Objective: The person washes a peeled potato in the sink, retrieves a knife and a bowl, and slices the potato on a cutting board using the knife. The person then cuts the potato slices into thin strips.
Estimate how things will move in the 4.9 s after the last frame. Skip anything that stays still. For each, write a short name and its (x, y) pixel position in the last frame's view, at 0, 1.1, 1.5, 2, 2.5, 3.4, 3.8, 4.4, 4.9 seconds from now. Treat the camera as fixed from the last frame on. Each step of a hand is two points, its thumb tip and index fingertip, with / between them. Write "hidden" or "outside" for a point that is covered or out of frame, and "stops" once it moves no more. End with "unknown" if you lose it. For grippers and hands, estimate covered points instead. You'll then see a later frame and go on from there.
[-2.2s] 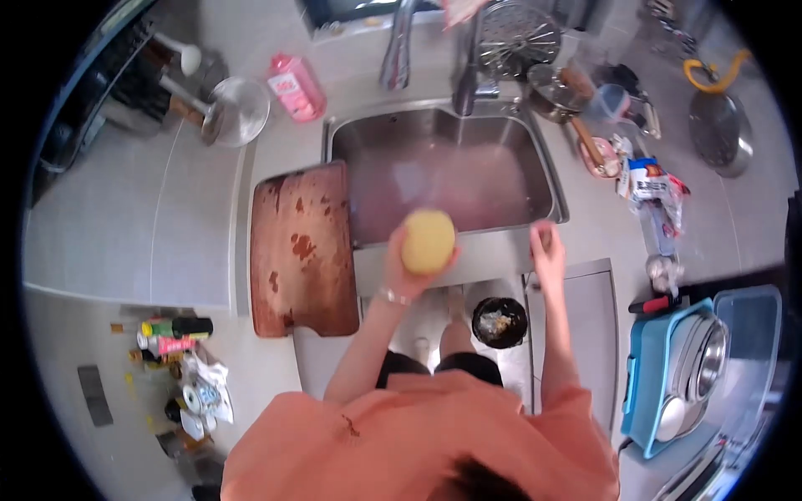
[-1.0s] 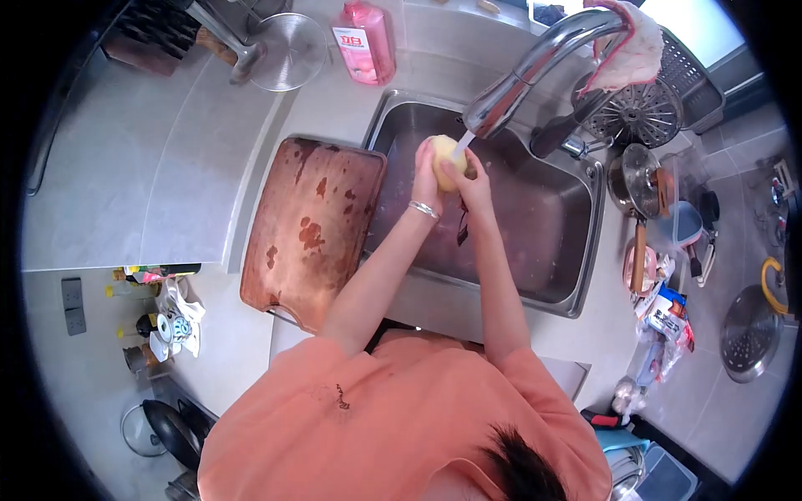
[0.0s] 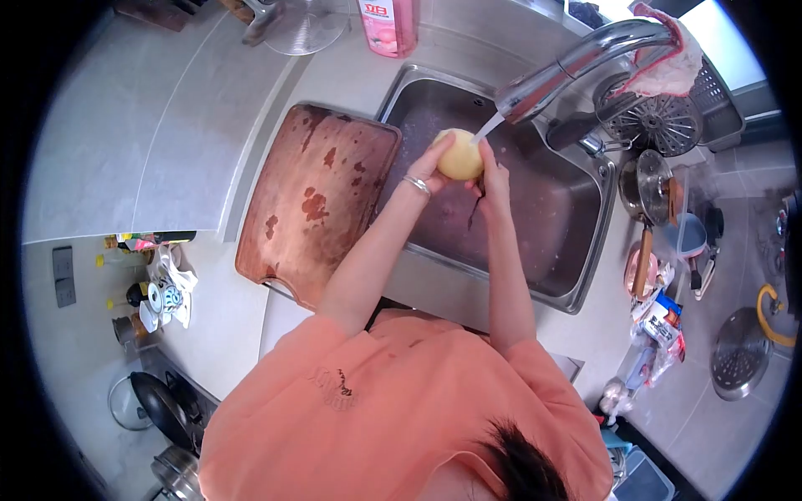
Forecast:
peeled potato: (459, 154) (459, 158) (460, 164) (370, 166) (320, 189) (316, 187) (313, 183) (321, 192) (317, 199)
small dark peeler: (475, 207) (567, 176) (597, 154) (505, 190) (407, 3) hidden hidden hidden hidden
left hand: (450, 133)/(456, 133) (452, 137)/(456, 143) (463, 145)/(464, 146) (387, 170)/(353, 140) (334, 190)/(311, 160) (320, 181)/(298, 163) (336, 193)/(297, 165) (327, 218)/(327, 181) (321, 222)/(322, 193)
right hand: (482, 143)/(468, 154) (607, 156)/(599, 158) (615, 137)/(621, 135) (512, 154)/(529, 171) (436, 6)/outside unknown

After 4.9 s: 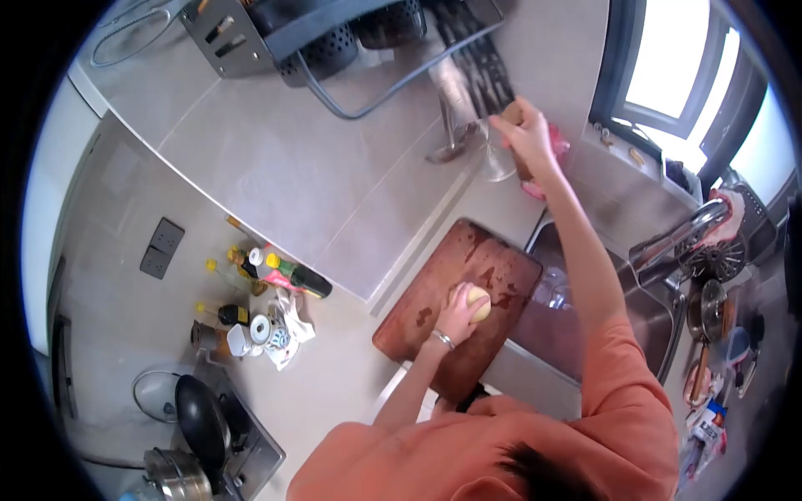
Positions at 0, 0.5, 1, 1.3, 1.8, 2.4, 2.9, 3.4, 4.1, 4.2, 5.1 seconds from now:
peeled potato: (476, 304) (463, 316) (461, 316) hidden hidden hidden hidden hidden hidden hidden hidden
cleaver with wooden handle: (482, 73) (483, 265) (480, 272) stops
left hand: (473, 323)/(483, 300) (466, 338)/(476, 313) (493, 318)/(501, 303) (545, 331)/(553, 324) (644, 472)/(655, 471) outside unknown
right hand: (490, 118)/(500, 114) (511, 291)/(500, 275) (510, 314)/(515, 302) (618, 437)/(620, 440) unknown

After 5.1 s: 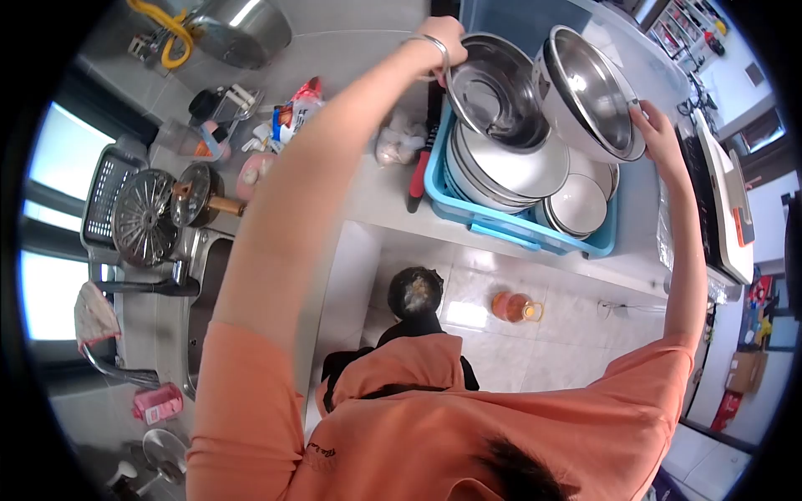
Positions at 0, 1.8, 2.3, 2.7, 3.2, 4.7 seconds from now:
peeled potato: hidden (264, 471) (264, 471) (264, 471) (278, 474) (279, 476)
cleaver with wooden handle: (238, 449) (238, 449) (239, 452) (246, 442) (237, 448) (269, 474)
steel bowl: (494, 94) outside outside stops
left hand: (466, 54)/(459, 48) outside outside (275, 481)/(262, 490) (293, 474)/(267, 473) (288, 479)/(280, 477)
right hand: (630, 106)/(629, 106) (254, 122)/(248, 96) (234, 436)/(226, 444) (247, 437)/(230, 446) (232, 447)/(225, 447) (249, 464)/(244, 460)

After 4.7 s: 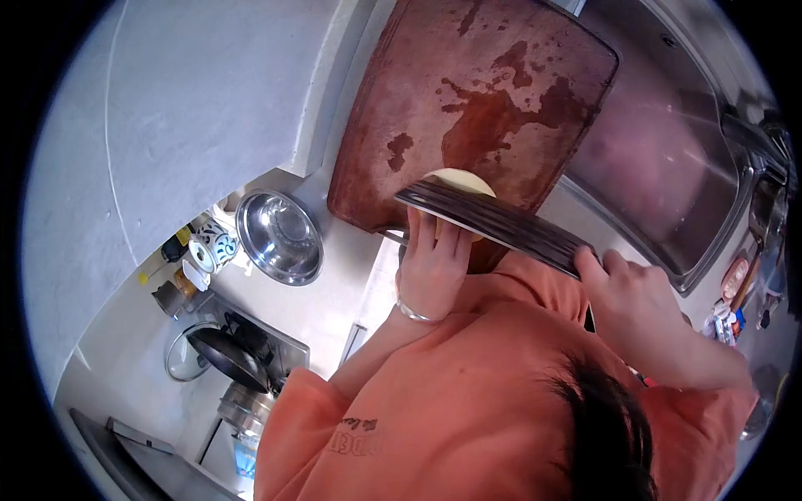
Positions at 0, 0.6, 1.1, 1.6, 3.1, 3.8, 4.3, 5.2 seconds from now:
peeled potato: (456, 200) (453, 207) (457, 209) (456, 206) (457, 217) (456, 221) (453, 212) (453, 204)
cleaver with wooden handle: (495, 225) (482, 206) (474, 208) (485, 231) (449, 148) (466, 133) (449, 220) (492, 238)
oval potato slice: hidden hidden hidden hidden (483, 147) (496, 131) (494, 113) (494, 113)
left hand: (464, 244)/(461, 212) (457, 236)/(458, 203) (461, 243)/(457, 210) (465, 238)/(462, 213) (471, 255)/(453, 215) (474, 253)/(469, 227) (473, 245)/(461, 218) (466, 248)/(462, 221)
right hand: (584, 289)/(591, 262) (566, 275)/(570, 240) (569, 266)/(572, 239) (572, 297)/(588, 271) (517, 192)/(520, 171) (551, 181)/(551, 165) (540, 277)/(546, 244) (591, 301)/(588, 280)

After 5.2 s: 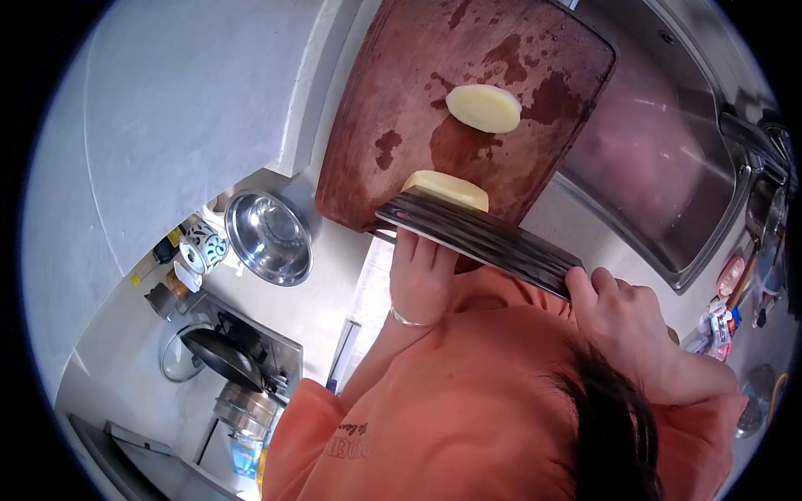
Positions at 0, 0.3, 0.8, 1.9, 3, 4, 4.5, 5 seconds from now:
peeled potato: (444, 203) (446, 205) (443, 214) (442, 212) (442, 219) (447, 227) (447, 227) (442, 219)
cleaver with wooden handle: (482, 240) (445, 216) (422, 181) (451, 230) (477, 123) (504, 189) (484, 177) (448, 178)
oval potato slice: hidden hidden hidden hidden hidden (498, 154) (482, 93) (482, 93)
left hand: (457, 248)/(453, 221) (454, 243)/(455, 223) (466, 241)/(451, 214) (457, 250)/(452, 223) (464, 245)/(449, 217) (479, 171)/(487, 156) (484, 71)/(494, 27) (472, 245)/(449, 228)
right hand: (585, 305)/(583, 283) (548, 266)/(544, 250) (518, 217)/(513, 197) (564, 281)/(560, 268) (538, 169)/(535, 156) (560, 206)/(534, 168) (551, 208)/(540, 191) (550, 228)/(546, 201)

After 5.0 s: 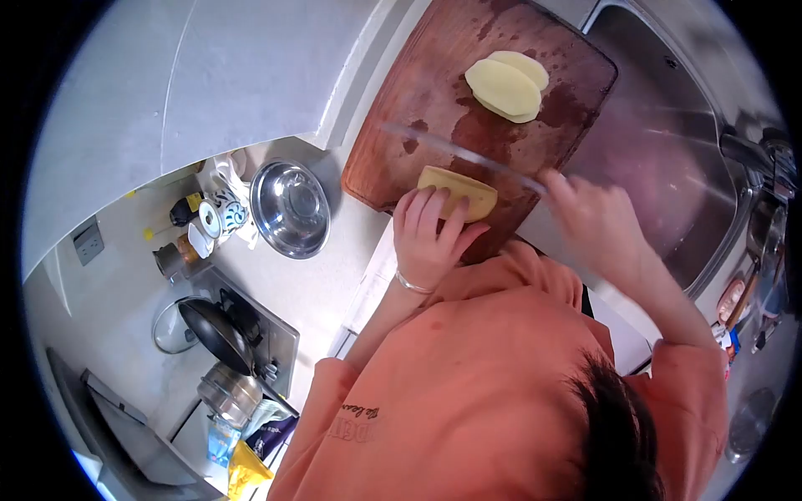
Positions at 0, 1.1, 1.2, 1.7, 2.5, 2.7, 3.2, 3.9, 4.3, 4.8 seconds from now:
cleaver with wooden handle: (466, 155) (455, 201) (454, 202) (431, 181) (456, 212) (472, 218) (445, 198) (432, 184) (479, 122) (450, 223)
left hand: (482, 223)/(463, 200) (469, 221)/(456, 208) (469, 221)/(455, 208) (477, 219)/(461, 198) (467, 226)/(460, 204) (468, 224)/(462, 204) (475, 220)/(458, 201) (475, 224)/(455, 202) (471, 223)/(458, 203) (463, 225)/(452, 212)
right hand: (553, 206)/(549, 182) (557, 251)/(555, 242) (556, 251)/(555, 242) (515, 214)/(512, 197) (553, 266)/(557, 254) (567, 270)/(571, 259) (529, 243)/(536, 226) (516, 219)/(508, 198) (535, 161)/(522, 141) (547, 273)/(535, 243)

